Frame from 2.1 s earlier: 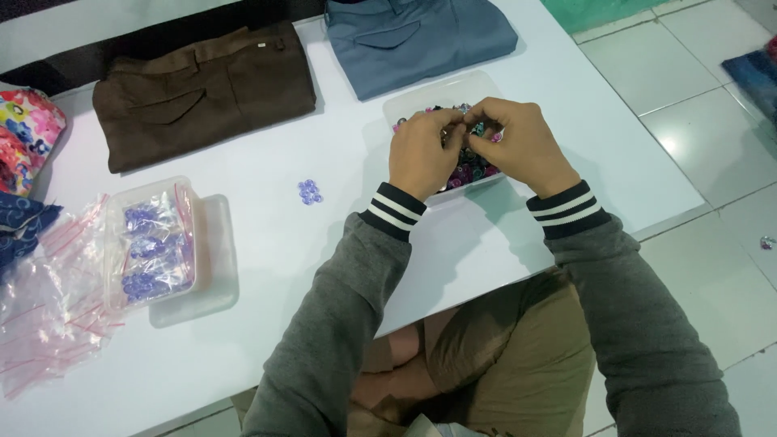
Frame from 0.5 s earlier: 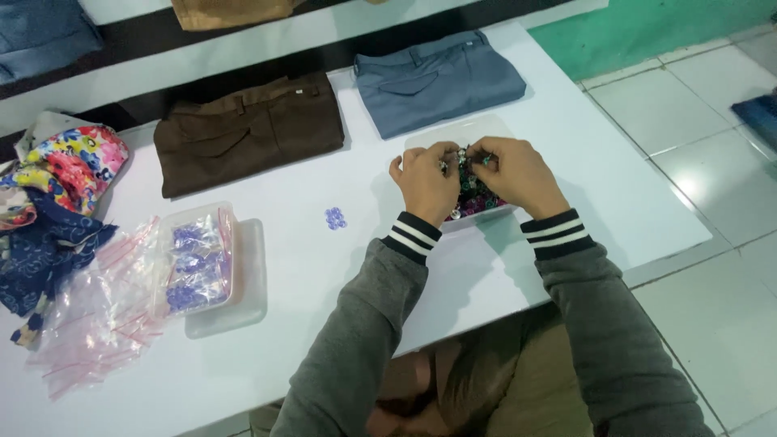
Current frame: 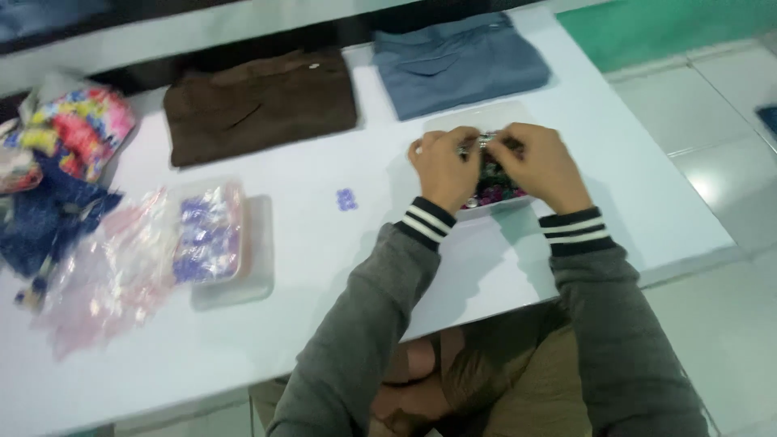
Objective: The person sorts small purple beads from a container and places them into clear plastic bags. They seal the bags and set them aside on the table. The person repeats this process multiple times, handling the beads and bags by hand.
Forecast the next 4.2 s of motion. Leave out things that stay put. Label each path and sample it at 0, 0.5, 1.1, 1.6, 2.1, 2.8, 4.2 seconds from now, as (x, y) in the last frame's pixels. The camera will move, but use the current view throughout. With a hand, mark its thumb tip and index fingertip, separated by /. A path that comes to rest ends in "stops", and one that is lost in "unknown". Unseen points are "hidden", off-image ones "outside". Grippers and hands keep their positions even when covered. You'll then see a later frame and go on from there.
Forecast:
left hand: (474, 146)/(478, 136) (477, 149)/(476, 124) (332, 178)/(332, 169) (337, 189)/(341, 181) (329, 195)/(332, 183) (334, 211)/(338, 203) (340, 220)/(330, 202)
right hand: (492, 147)/(497, 145) (502, 144)/(508, 140) (398, 170)/(391, 155) (353, 180)/(349, 174) (358, 184)/(351, 179) (361, 199)/(360, 195) (375, 197)/(368, 185)

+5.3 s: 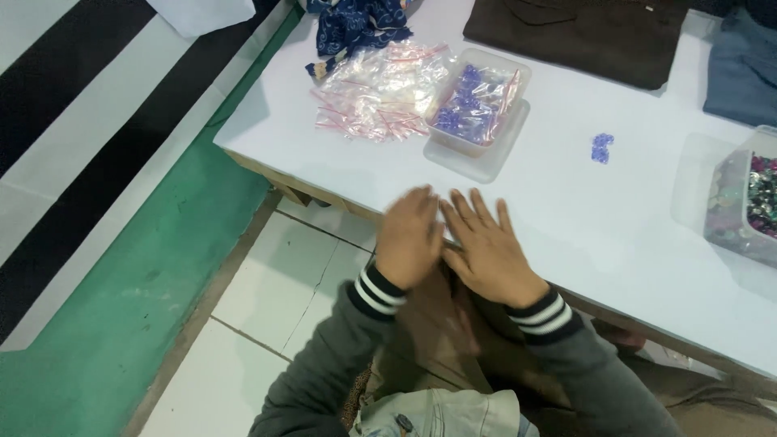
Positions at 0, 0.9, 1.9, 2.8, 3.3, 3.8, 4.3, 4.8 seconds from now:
small clear zip bag: hidden (345, 108) (670, 74) (657, 90) (665, 81) (653, 107) (656, 93) (661, 111)
left hand: (441, 222)/(438, 195) (339, 106)/(344, 105) (679, 83)/(665, 93) (657, 89)/(645, 99) (656, 105)/(654, 104) (654, 104)/(648, 109) (647, 120)/(653, 99) (656, 108)/(666, 102)
right hand: (446, 249)/(444, 203) (410, 229)/(412, 191) (660, 106)/(674, 92) (627, 124)/(665, 106) (649, 108)/(660, 101) (646, 122)/(658, 106) (671, 118)/(674, 102) (657, 119)/(678, 96)

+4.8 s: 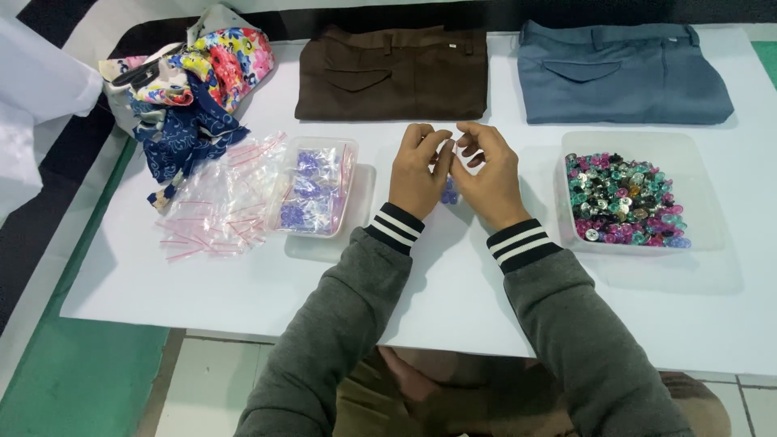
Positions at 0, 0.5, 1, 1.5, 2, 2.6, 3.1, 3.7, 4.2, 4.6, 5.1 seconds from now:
small clear zip bag: (450, 144) (454, 153) (450, 159) (447, 161) (450, 164) (449, 163) (424, 148) (424, 148) (427, 147) (440, 152) (420, 135)
left hand: (446, 143)/(450, 136) (453, 159)/(458, 128) (465, 176)/(459, 123) (463, 180)/(460, 133) (465, 179)/(462, 140) (470, 178)/(461, 137) (444, 155)/(421, 125) (446, 155)/(420, 126) (447, 155)/(424, 126) (457, 160)/(439, 129) (438, 135)/(415, 118)
right hand: (451, 152)/(456, 129) (468, 151)/(463, 135) (460, 152)/(462, 142) (462, 153)/(458, 146) (463, 151)/(462, 144) (465, 147)/(463, 145) (461, 179)/(448, 162) (457, 186)/(447, 179) (464, 166)/(462, 158) (459, 136)/(459, 125) (458, 171)/(458, 158)

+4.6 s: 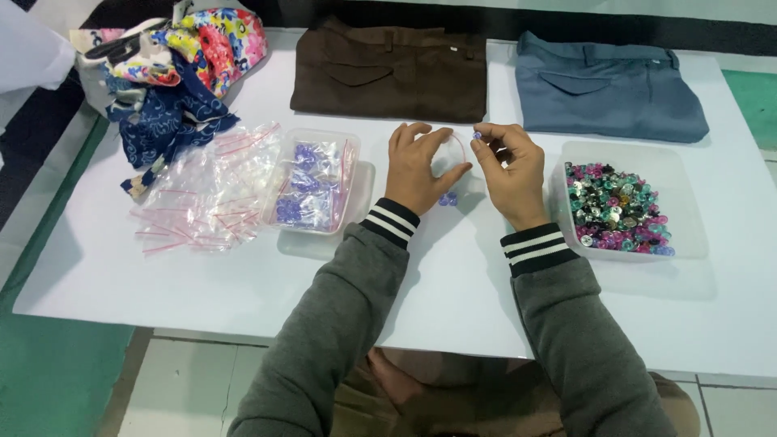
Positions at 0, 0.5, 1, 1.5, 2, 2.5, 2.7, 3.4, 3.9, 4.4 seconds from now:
small clear zip bag: (448, 154) (430, 136) (434, 137) (436, 142) (433, 141) (426, 137) (430, 139) (452, 154) (438, 144) (439, 149)
bunch of purple beads: (448, 199) (448, 199) (448, 199) (448, 199) (448, 199) (448, 199) (448, 199) (448, 199) (448, 199) (432, 170)
left hand: (465, 164)/(449, 131) (449, 137)/(426, 119) (455, 139)/(431, 117) (457, 145)/(432, 123) (456, 145)/(429, 124) (447, 136)/(422, 118) (451, 139)/(426, 120) (474, 160)/(453, 129) (459, 147)/(435, 123) (459, 152)/(436, 125)
right hand: (474, 140)/(475, 129) (466, 175)/(466, 162) (443, 192)/(446, 189) (462, 185)/(457, 181) (471, 186)/(465, 182) (468, 189)/(459, 178) (465, 200)/(456, 191) (478, 138)/(474, 131) (462, 218)/(472, 190) (465, 204)/(460, 194)

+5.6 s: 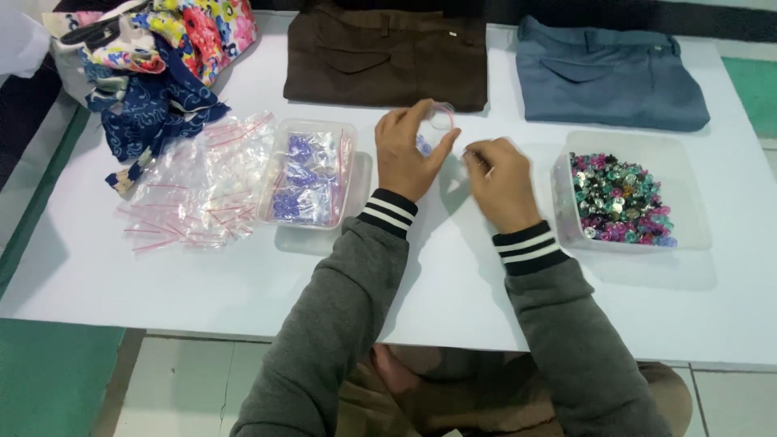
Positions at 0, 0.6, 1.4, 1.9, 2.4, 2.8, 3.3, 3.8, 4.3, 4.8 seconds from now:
small clear zip bag: (433, 127) (464, 136) (466, 157) (460, 162) (462, 165) (460, 159) (456, 154) (454, 152) (460, 133) (454, 151)
bunch of purple beads: (422, 144) (454, 151) (473, 176) (467, 173) (468, 170) (464, 178) (463, 170) (456, 173) (451, 154) (461, 175)
left hand: (458, 132)/(431, 102) (485, 141)/(468, 107) (453, 145)/(449, 145) (438, 158)/(431, 159) (441, 160)/(433, 162) (450, 156)/(449, 149) (437, 137)/(436, 137) (442, 141)/(444, 133) (463, 163)/(458, 145) (448, 146)/(449, 144)
right hand: (468, 156)/(468, 152) (506, 138)/(496, 105) (476, 156)/(476, 146) (483, 148)/(479, 147) (485, 149)/(482, 150) (469, 168)/(468, 146) (472, 153)/(468, 149) (461, 160)/(461, 141) (468, 144)/(470, 142) (464, 150)/(462, 147)

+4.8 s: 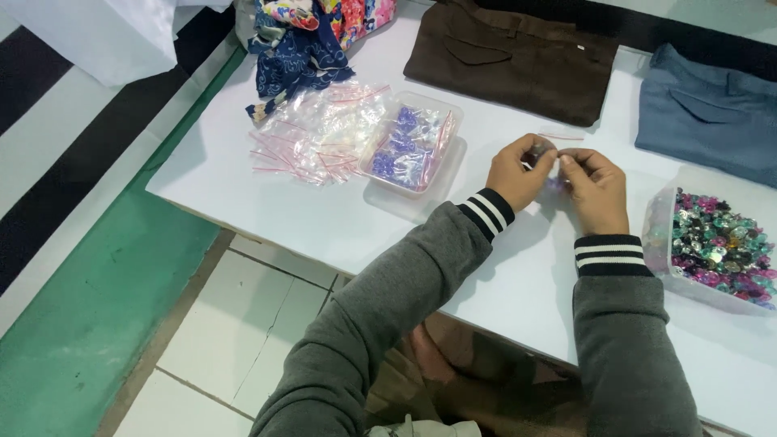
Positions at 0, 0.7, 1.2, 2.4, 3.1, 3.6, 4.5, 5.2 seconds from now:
small clear zip bag: (555, 158) (562, 154) (572, 153) (417, 134) hidden hidden hidden hidden
bunch of purple beads: (555, 183) (551, 172) (549, 164) hidden hidden hidden hidden hidden
left hand: (550, 152)/(551, 151) (558, 161)/(561, 161) (558, 177)/(560, 150) (417, 120)/(414, 91) (555, 266)/(555, 233) (735, 251)/(743, 234) (708, 236)/(742, 215) (715, 223)/(746, 210)
right hand: (566, 159)/(563, 157) (579, 155)/(577, 155) (603, 154)/(611, 138) (437, 121)/(438, 113) (564, 265)/(580, 225) (671, 336)/(662, 311) outside/(749, 259) (750, 273)/(740, 258)

